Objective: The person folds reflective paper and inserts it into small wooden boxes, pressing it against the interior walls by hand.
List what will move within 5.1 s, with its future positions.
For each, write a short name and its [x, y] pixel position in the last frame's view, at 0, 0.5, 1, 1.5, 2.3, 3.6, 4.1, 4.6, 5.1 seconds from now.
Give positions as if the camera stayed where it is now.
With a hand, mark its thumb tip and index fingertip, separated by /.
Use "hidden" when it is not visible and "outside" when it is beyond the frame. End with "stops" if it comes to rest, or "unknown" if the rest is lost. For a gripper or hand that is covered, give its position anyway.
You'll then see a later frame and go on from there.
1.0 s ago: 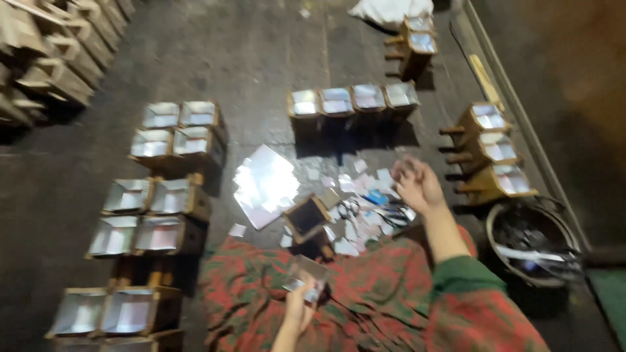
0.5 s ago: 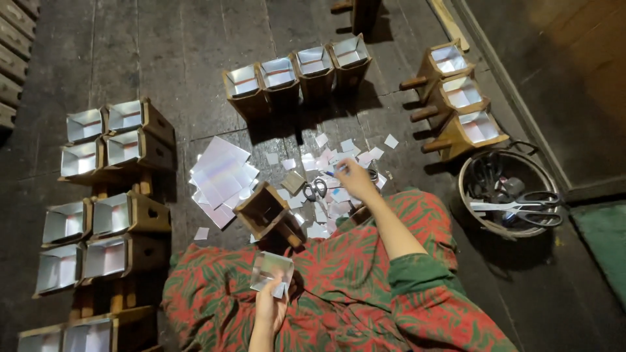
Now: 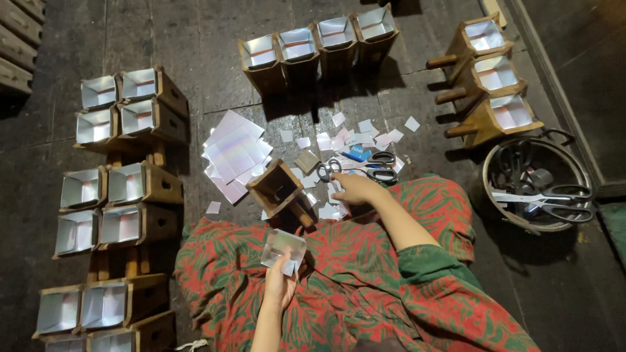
folded reflective paper liner: [284, 250] [286, 250] [281, 244] [277, 245] [299, 242] [301, 233] [304, 235] [313, 241] [317, 252]
left hand: [288, 254]/[290, 245] [290, 254]/[293, 246] [297, 260]/[288, 249] [290, 259]/[286, 248] [309, 251]/[302, 246] [312, 235]/[307, 242] [318, 231]/[304, 237] [323, 241]/[307, 236] [316, 251]/[300, 235]
right hand: [333, 197]/[331, 180] [332, 199]/[331, 180] [308, 248]/[321, 235] [328, 207]/[329, 206] [311, 233]/[311, 233] [319, 220]/[329, 223] [323, 223]/[330, 220] [329, 207]/[331, 204] [320, 220]/[315, 224]

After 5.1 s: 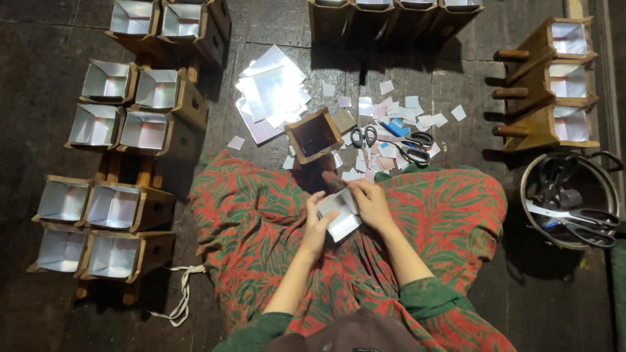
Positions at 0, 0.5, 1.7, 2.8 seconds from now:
folded reflective paper liner: [339, 213] [332, 215] [334, 217] [326, 201]
left hand: [339, 212]/[325, 192] [329, 203]/[323, 202] [332, 203]/[325, 200] [320, 194]/[297, 178]
right hand: [351, 183]/[343, 185] [343, 185]/[344, 183] [344, 187]/[352, 181] [342, 193]/[344, 188]

